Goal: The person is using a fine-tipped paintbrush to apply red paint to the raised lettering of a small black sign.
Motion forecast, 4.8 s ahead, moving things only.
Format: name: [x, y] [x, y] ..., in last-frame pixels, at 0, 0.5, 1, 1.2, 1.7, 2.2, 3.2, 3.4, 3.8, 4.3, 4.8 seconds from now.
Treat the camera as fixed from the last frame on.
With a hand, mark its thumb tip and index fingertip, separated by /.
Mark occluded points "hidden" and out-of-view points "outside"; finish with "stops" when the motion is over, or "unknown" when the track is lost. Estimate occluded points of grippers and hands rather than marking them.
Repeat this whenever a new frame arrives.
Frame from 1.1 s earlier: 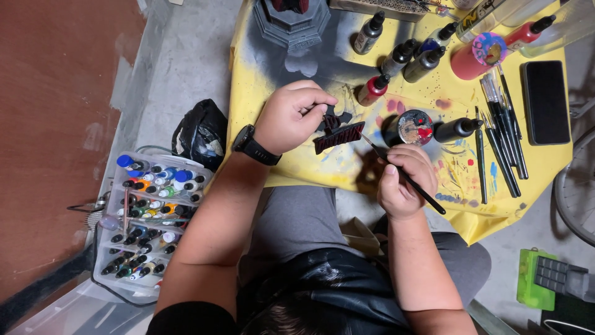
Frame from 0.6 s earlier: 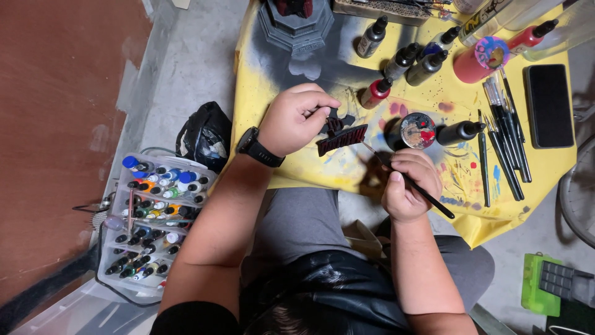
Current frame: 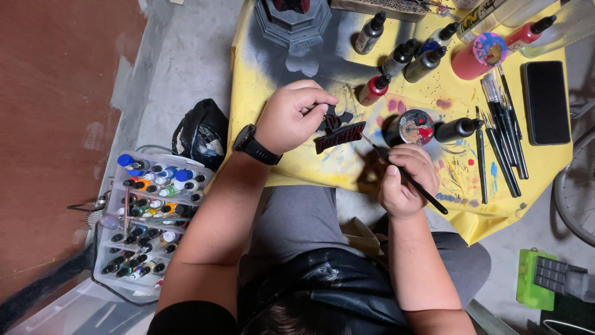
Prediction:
fine-tipped black paintbrush: [405, 175] [407, 178] [406, 175] [407, 177] [403, 173] [402, 172] [430, 186] [477, 190] [475, 184] [421, 181] [401, 178]
right hand: [391, 164]/[391, 159] [391, 166]/[391, 162] [392, 165]/[391, 160] [392, 167]/[390, 164] [389, 163]/[388, 158] [388, 162]/[389, 158] [418, 176]/[416, 172] [464, 174]/[463, 174] [461, 167]/[461, 168] [409, 174]/[409, 168] [381, 165]/[384, 162]

